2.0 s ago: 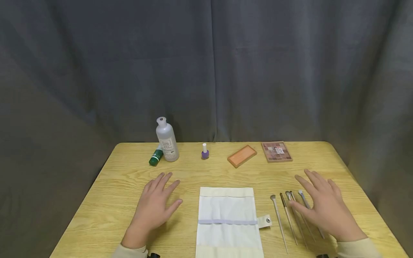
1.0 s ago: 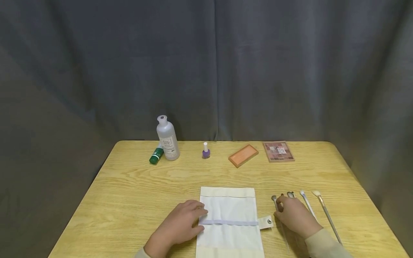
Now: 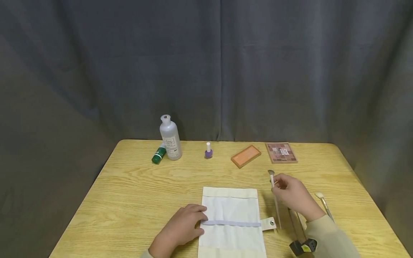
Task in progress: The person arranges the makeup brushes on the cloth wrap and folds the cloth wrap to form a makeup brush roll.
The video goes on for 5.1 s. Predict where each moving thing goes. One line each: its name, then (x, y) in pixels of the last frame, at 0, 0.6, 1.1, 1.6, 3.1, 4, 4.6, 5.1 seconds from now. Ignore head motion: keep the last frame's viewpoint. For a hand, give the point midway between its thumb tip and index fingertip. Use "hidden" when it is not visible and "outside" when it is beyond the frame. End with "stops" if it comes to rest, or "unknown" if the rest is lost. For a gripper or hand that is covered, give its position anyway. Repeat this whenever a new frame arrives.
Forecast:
white makeup brush with gray angled bristles: (276, 200) (242, 189) (224, 189) (215, 193) (209, 208) (208, 212) stops
white cloth brush wrap: (231, 224) (231, 224) (231, 224) (231, 222) (232, 213) stops
left hand: (207, 221) (209, 221) (209, 221) (209, 225) (209, 213) (212, 212) (214, 211) (220, 211)
right hand: (269, 181) (242, 167) (225, 171) (217, 175) (210, 186) (223, 184) (276, 182) (284, 197)

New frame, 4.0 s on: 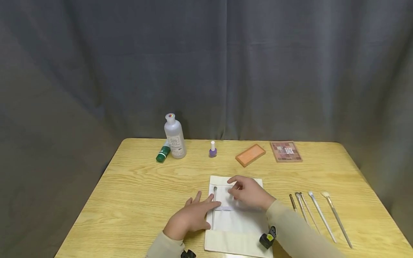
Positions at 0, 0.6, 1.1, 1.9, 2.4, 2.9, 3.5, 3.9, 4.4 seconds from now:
slim makeup brush with dark ferrule: (299, 219) (299, 219) (299, 219) (297, 220) (281, 197) (263, 182) (238, 181) (231, 183) (226, 193)
left hand: (217, 211) (219, 210) (225, 210) (224, 212) stops
right hand: (227, 183) (281, 181) (289, 196) (286, 199) (276, 173) (263, 157) (240, 157) (232, 161) (227, 171)

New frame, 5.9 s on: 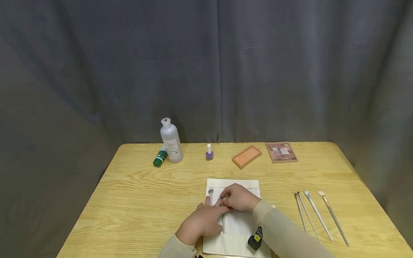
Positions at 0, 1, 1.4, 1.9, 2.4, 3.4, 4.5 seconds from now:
makeup brush with rounded gray bristles: (303, 219) (303, 219) (303, 219) (307, 222) (302, 215) (265, 179) (237, 189)
left hand: (227, 213) (230, 209) (236, 211) (235, 213) (234, 212) (235, 213) (233, 209)
right hand: (221, 198) (266, 185) (292, 197) (295, 205) (288, 191) (264, 158) (238, 168)

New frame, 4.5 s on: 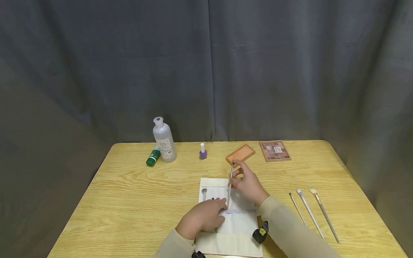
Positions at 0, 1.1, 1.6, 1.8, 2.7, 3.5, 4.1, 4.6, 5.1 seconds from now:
makeup brush with rounded gray bristles: (230, 188) (229, 211) (230, 215) stops
thin makeup brush with small dark tip: (301, 216) (301, 216) (301, 216) (301, 216) (301, 216) (301, 216) (301, 218) (298, 219) (279, 196)
left hand: (226, 208) (226, 207) (226, 209) (227, 208) (236, 213) stops
right hand: (231, 167) (229, 190) (229, 195) (228, 194) (282, 188) (291, 200) (290, 202) (287, 202) (272, 173)

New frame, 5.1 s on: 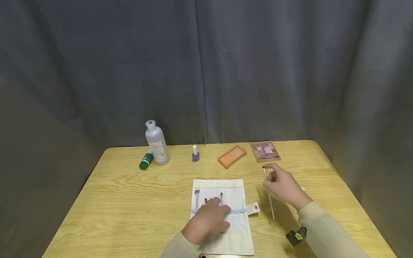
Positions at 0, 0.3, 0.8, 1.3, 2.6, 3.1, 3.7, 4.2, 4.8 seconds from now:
thin makeup brush with small dark tip: (269, 193) (255, 181) (238, 177) (232, 185) (229, 196) (228, 210) (227, 217) stops
right hand: (262, 172) (254, 159) (242, 156) (232, 166) (228, 175) (225, 186) (225, 195) (240, 189) (279, 188)

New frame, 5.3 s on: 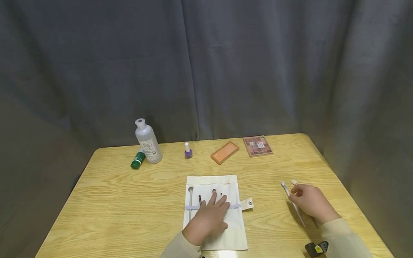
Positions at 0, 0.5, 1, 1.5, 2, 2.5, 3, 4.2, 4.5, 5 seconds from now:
lavender makeup brush with white bristles: (294, 205) (292, 205) (291, 206) (276, 189) (263, 172) (248, 165) (236, 175) (231, 184) stops
right hand: (286, 191) (283, 197) (284, 198) (271, 182) (262, 168) (246, 165) (236, 169) (231, 175) (230, 177) (228, 172)

